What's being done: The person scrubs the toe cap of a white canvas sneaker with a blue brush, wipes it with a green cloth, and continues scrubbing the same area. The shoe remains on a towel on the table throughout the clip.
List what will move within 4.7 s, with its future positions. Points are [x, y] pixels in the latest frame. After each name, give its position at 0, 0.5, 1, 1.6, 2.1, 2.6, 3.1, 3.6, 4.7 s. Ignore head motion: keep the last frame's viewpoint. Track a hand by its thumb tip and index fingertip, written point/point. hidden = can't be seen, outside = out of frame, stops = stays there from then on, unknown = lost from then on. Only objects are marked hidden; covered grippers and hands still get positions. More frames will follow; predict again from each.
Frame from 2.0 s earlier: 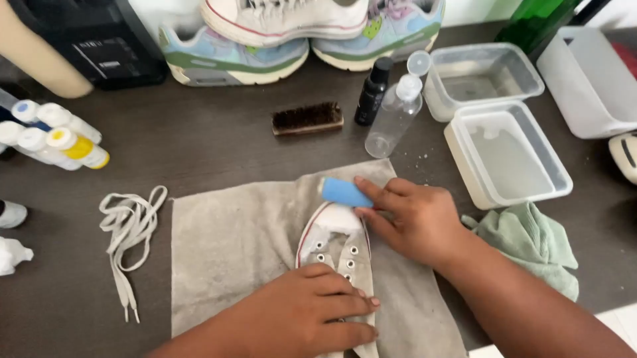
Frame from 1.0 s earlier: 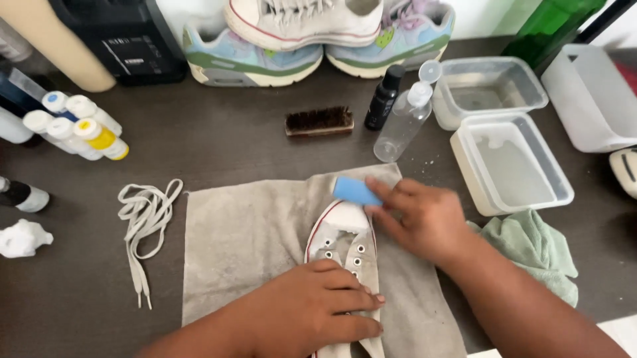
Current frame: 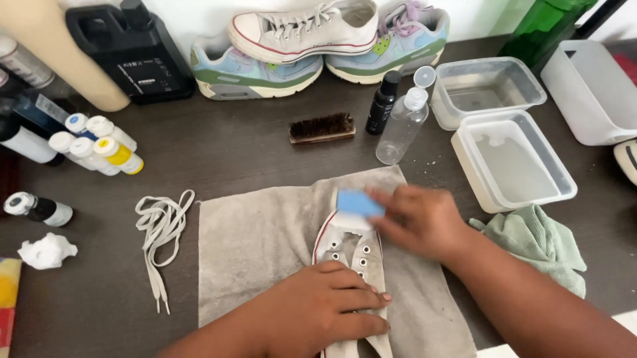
blue brush with red handle: [371, 207] [369, 229] [370, 201] [369, 197] [374, 234] [368, 194] [363, 244] [359, 207] [347, 218]
left hand: [353, 349]/[382, 328] [360, 333]/[382, 327] [350, 348]/[381, 329] outside/[382, 328] [350, 337]/[379, 327] [350, 347]/[383, 330] [349, 344]/[379, 327] [348, 344]/[381, 329] [330, 351]/[377, 314]
right hand: [373, 222]/[369, 190] [372, 244]/[367, 211] [371, 214]/[368, 186] [368, 209]/[368, 181] [377, 251]/[368, 217] [369, 207]/[366, 180] [367, 258]/[355, 226] [361, 223]/[357, 191] [351, 229]/[349, 203]

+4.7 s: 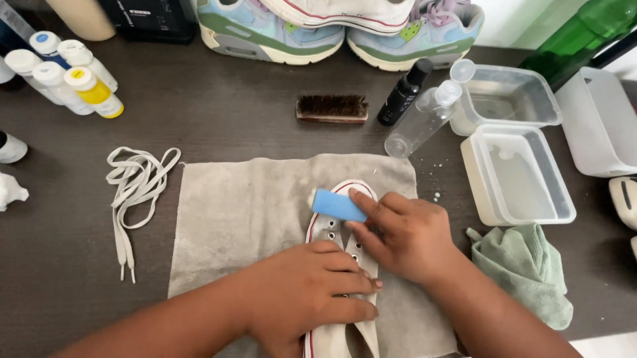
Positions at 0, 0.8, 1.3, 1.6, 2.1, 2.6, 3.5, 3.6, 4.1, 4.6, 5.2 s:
blue brush with red handle: [350, 210] [356, 210] [366, 191] [359, 204] [374, 183] [360, 212] [357, 210] [358, 214] [376, 188] [358, 217] [363, 212]
left hand: [314, 349]/[371, 316] [315, 352]/[372, 315] [319, 346]/[373, 320] [323, 341]/[373, 316] [330, 344]/[374, 320] [320, 352]/[373, 317] [315, 352]/[372, 316] [319, 350]/[372, 317] [319, 349]/[373, 316] [330, 335]/[371, 316] [318, 354]/[373, 316]
right hand: [352, 222]/[355, 194] [360, 226]/[359, 195] [366, 210]/[370, 178] [362, 220]/[362, 188] [373, 199]/[380, 169] [361, 229]/[361, 197] [363, 227]/[364, 195] [362, 229]/[359, 198] [377, 201]/[381, 173] [359, 235]/[356, 201] [366, 230]/[368, 197]

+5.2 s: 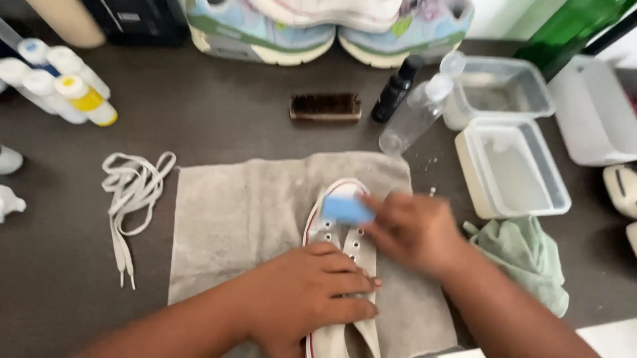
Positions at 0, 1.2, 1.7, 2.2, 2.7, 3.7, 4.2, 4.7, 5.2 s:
blue brush with red handle: [358, 211] [372, 178] [358, 208] [367, 184] [362, 196] [366, 185] [335, 212] [359, 183] [337, 203]
left hand: [317, 353]/[370, 313] [347, 325]/[370, 314] [323, 341]/[368, 313] [321, 341]/[369, 313] [316, 350]/[370, 314] [309, 351]/[371, 314] [317, 353]/[371, 314] [310, 352]/[371, 315] [315, 350]/[372, 314]
right hand: [362, 228]/[363, 196] [370, 194]/[375, 163] [360, 224]/[360, 192] [368, 200]/[373, 169] [364, 212]/[366, 178] [367, 201]/[372, 169] [338, 228]/[341, 197] [361, 198]/[369, 168] [343, 219]/[345, 191]

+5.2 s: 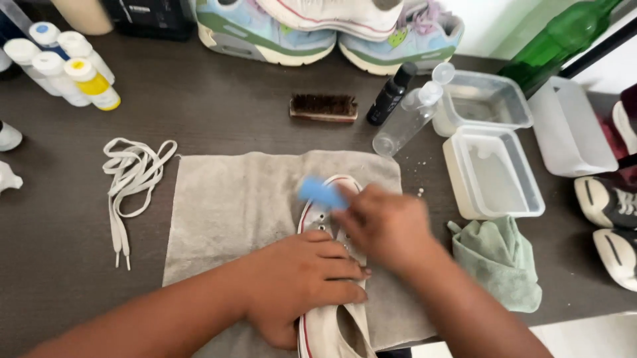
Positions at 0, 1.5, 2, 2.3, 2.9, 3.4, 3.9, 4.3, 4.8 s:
blue brush with red handle: [332, 197] [385, 165] [377, 185] [385, 196] stops
green cloth: [498, 261] [498, 261] [498, 261] [498, 261] [489, 235] [322, 202] [320, 190] [317, 183] [315, 178]
left hand: [307, 333]/[362, 301] [313, 335]/[360, 299] outside/[364, 302] outside/[374, 307] outside/[366, 329] outside/[357, 327] outside/[355, 323] outside/[355, 323] outside/[355, 324]
right hand: [337, 214]/[340, 187] [392, 179]/[390, 150] [390, 193]/[393, 172] [480, 219]/[501, 192] [475, 241]/[504, 216] [307, 218]/[311, 168] [295, 183]/[332, 178] [288, 172]/[327, 173] [281, 161]/[326, 168]

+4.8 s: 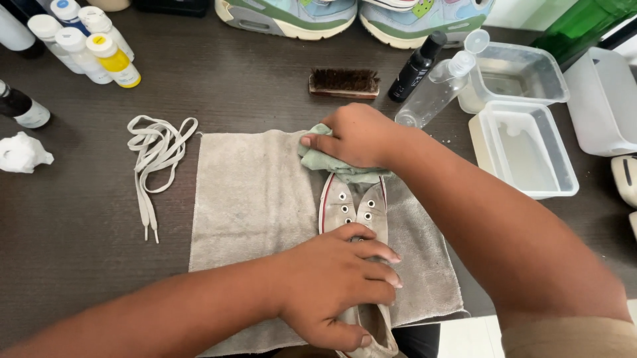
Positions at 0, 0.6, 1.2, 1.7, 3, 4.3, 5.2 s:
green cloth: [340, 157] [341, 153] [414, 103] [343, 169] [395, 117] [364, 126] [516, 256]
left hand: [368, 340]/[381, 303] [367, 340]/[385, 304] [367, 343]/[385, 304] [368, 339]/[384, 298] [371, 347]/[388, 304] [381, 350]/[398, 308] [372, 347]/[397, 302]
right hand: [303, 141]/[349, 147] [303, 118]/[348, 135] [432, 35]/[422, 95] [311, 162]/[346, 159] [397, 31]/[401, 78] [307, 88]/[342, 98] [503, 231]/[522, 222]

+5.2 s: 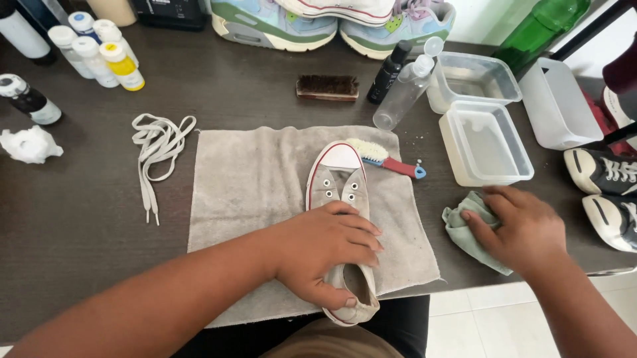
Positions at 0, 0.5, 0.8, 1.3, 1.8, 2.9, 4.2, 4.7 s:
blue brush with red handle: [386, 162] [389, 158] [385, 156] [416, 142] [533, 129] [506, 148] [502, 149] [512, 138]
green cloth: [478, 229] [513, 227] stops
right hand: [469, 212]/[485, 203] [400, 179]/[414, 171] [393, 173]/[396, 163] [425, 173]/[424, 159] [533, 156]/[535, 144] [521, 166]/[510, 145] [516, 167]/[499, 150] [524, 160]/[514, 138]

